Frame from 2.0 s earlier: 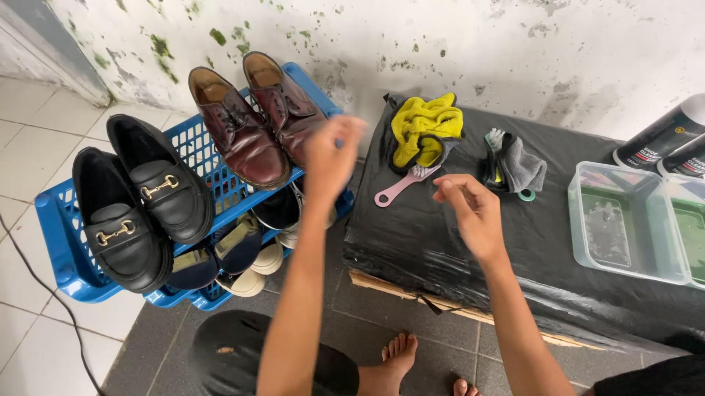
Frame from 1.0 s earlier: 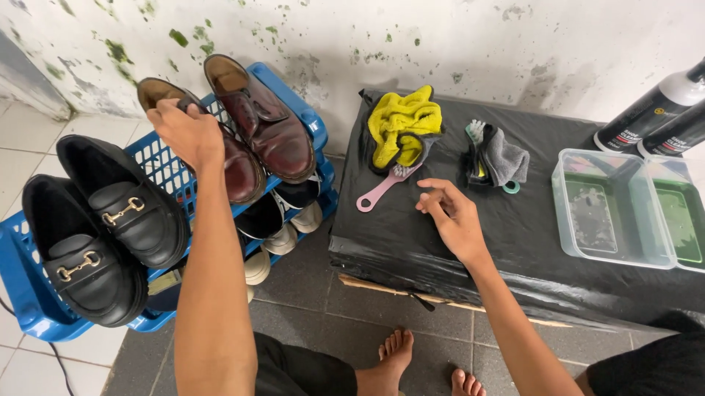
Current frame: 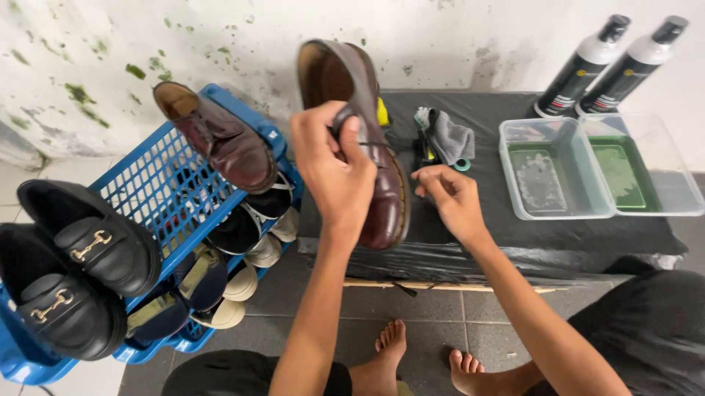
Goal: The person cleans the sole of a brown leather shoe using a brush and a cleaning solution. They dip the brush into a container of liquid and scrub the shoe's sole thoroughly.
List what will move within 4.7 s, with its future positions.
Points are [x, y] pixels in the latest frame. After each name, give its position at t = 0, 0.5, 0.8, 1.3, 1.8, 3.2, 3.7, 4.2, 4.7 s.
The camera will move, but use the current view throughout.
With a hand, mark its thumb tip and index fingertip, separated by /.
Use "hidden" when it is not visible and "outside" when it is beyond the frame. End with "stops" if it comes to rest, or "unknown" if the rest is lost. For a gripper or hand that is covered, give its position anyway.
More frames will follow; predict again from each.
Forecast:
brown leather shoe: [358, 143] [450, 152] [440, 149] [445, 152] [457, 147] stops
gray cloth: [451, 137] [449, 149] [438, 142] [474, 85] [469, 115] [485, 106] stops
yellow cloth: [382, 112] [382, 112] [382, 112] [382, 112] [382, 112] [365, 108] [353, 108] [367, 116] [387, 126]
left hand: [351, 115]/[344, 106] [425, 129]/[428, 125] [404, 131]/[405, 125] [420, 128]/[422, 122] [439, 133]/[431, 126] [367, 134]/[347, 116] [333, 121]/[324, 124] [344, 133]/[331, 130] [381, 116]/[374, 105]
right hand: [422, 176]/[413, 179] [449, 177]/[452, 127] [451, 164]/[448, 138] [484, 103]/[489, 76] [466, 122]/[486, 116] [441, 175]/[433, 136] stops

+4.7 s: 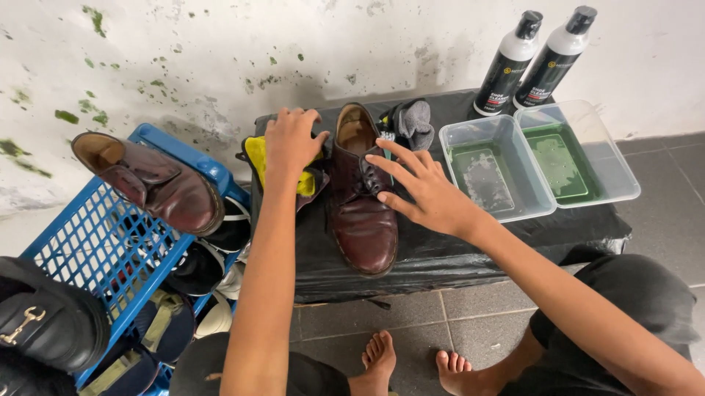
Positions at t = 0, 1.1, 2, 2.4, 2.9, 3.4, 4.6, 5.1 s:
brown leather shoe: [361, 191] [361, 191] [361, 191] [361, 191] [384, 192] [378, 194] [370, 185] [365, 179]
wooden scrub brush: hidden [292, 125] [320, 92] [404, 135] [463, 111] [490, 112] [486, 125] [476, 129]
left hand: [324, 133]/[315, 123] [303, 140]/[297, 116] [305, 101]/[271, 73] [405, 135]/[380, 100] [376, 149]/[369, 150] [377, 148]/[363, 155] [380, 170]/[356, 152] [349, 160]/[329, 150]
right hand: [382, 194]/[367, 158] [380, 196]/[366, 159] [386, 198]/[367, 160] [400, 168]/[401, 119] [457, 111]/[443, 120] [500, 99]/[474, 116] [499, 119]/[486, 136] [488, 124]/[477, 141]

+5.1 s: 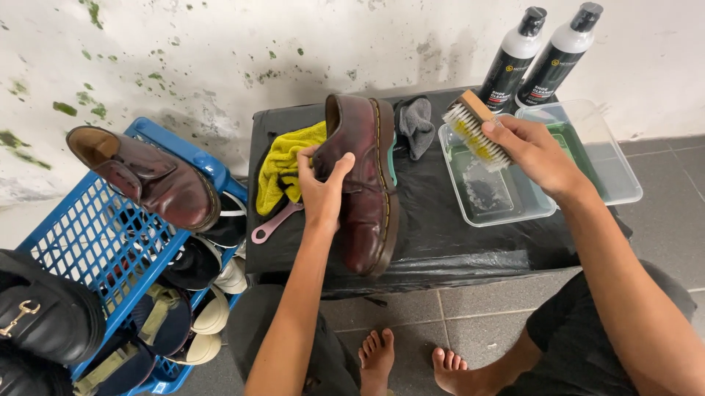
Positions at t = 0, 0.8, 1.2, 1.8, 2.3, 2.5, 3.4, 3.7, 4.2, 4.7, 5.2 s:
brown leather shoe: [361, 181] [342, 192] [342, 193] [348, 194] [343, 197] [348, 193] [362, 194] stops
wooden scrub brush: [478, 130] [477, 133] [473, 138] [472, 140] [464, 147] [462, 149] [465, 150] [460, 154] [464, 157] stops
left hand: [347, 160]/[327, 149] [315, 159]/[301, 154] [320, 159]/[308, 152] [353, 167]/[318, 147] [361, 179]/[314, 134] [352, 173]/[305, 146] [349, 198]/[326, 152] [353, 198]/[330, 153] [358, 189]/[319, 164] [350, 192]/[327, 161] [343, 199]/[329, 173]
right hand: [490, 125]/[479, 142] [484, 131]/[477, 142] [479, 135]/[473, 143] [477, 139]/[470, 144] [471, 144]/[464, 149] [467, 148]/[461, 153] [472, 149]/[464, 153] [463, 153]/[458, 158] [466, 157]/[463, 159] [471, 155]/[467, 156] [470, 157]/[466, 153]

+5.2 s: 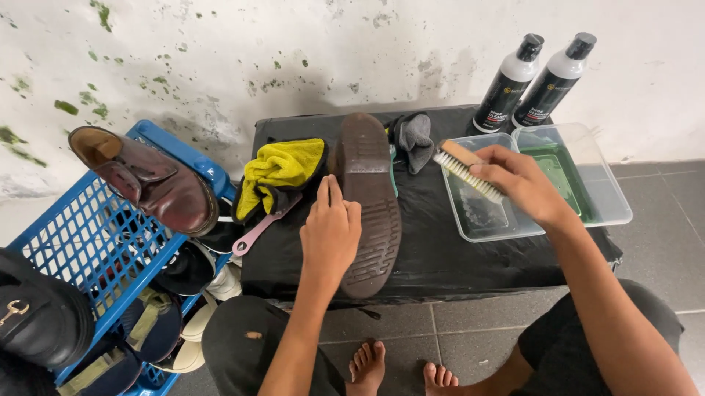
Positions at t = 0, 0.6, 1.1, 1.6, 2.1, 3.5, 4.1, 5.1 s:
wooden scrub brush: [469, 169] [561, 135] [552, 162] [554, 149] [551, 149] [407, 139] [383, 131] [377, 181]
left hand: [347, 205]/[334, 179] [356, 204]/[330, 178] [353, 208]/[330, 177] [349, 212]/[332, 179] [350, 213]/[333, 178] [350, 207]/[329, 172] [337, 199]/[328, 170] [335, 195]/[329, 170]
right hand: [473, 169]/[469, 165] [568, 142]/[572, 123] [551, 181]/[566, 161] [559, 163]/[580, 146] [557, 159]/[574, 145] [423, 166]/[407, 119] [395, 151]/[382, 128] [389, 200]/[374, 179]

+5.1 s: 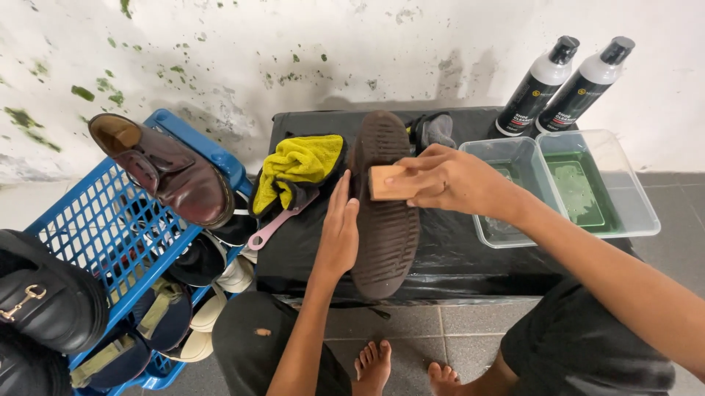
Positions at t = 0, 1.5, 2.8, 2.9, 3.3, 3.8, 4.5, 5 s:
left hand: [353, 194]/[346, 168] [346, 194]/[346, 169] [353, 194]/[347, 170] [352, 195]/[346, 171] [371, 201]/[348, 173] [389, 256]/[356, 165] stops
right hand: [407, 202]/[393, 180] [408, 206]/[401, 192] [407, 196]/[396, 188] [408, 196]/[398, 186] [412, 199]/[399, 179] [410, 209]/[388, 185] [404, 193]/[392, 172] [405, 212]/[396, 198]

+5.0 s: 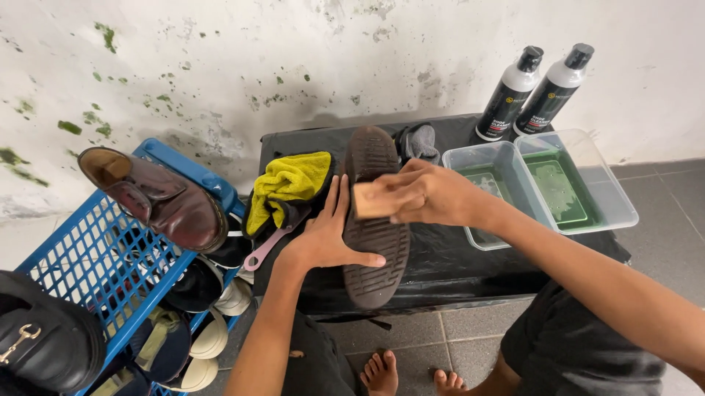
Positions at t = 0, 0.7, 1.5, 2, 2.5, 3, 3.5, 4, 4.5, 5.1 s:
wooden scrub brush: [379, 199] [381, 188] [379, 190] [381, 183] [383, 182] [387, 180] [389, 183] [393, 198] stops
left hand: [379, 259]/[345, 179] [379, 260]/[345, 179] [381, 259]/[345, 178] [380, 257]/[344, 177] [381, 258]/[346, 179] [382, 258]/[344, 179] [381, 260]/[344, 180] [385, 253]/[346, 180] [378, 228]/[344, 179] [368, 230]/[343, 184]
right hand: [392, 221]/[383, 207] [391, 207]/[381, 196] [390, 208]/[379, 190] [389, 202]/[381, 187] [394, 199]/[384, 190] [395, 196]/[392, 188] [396, 201]/[398, 191] [399, 223]/[403, 217] [401, 224]/[398, 211] [402, 222]/[387, 193]

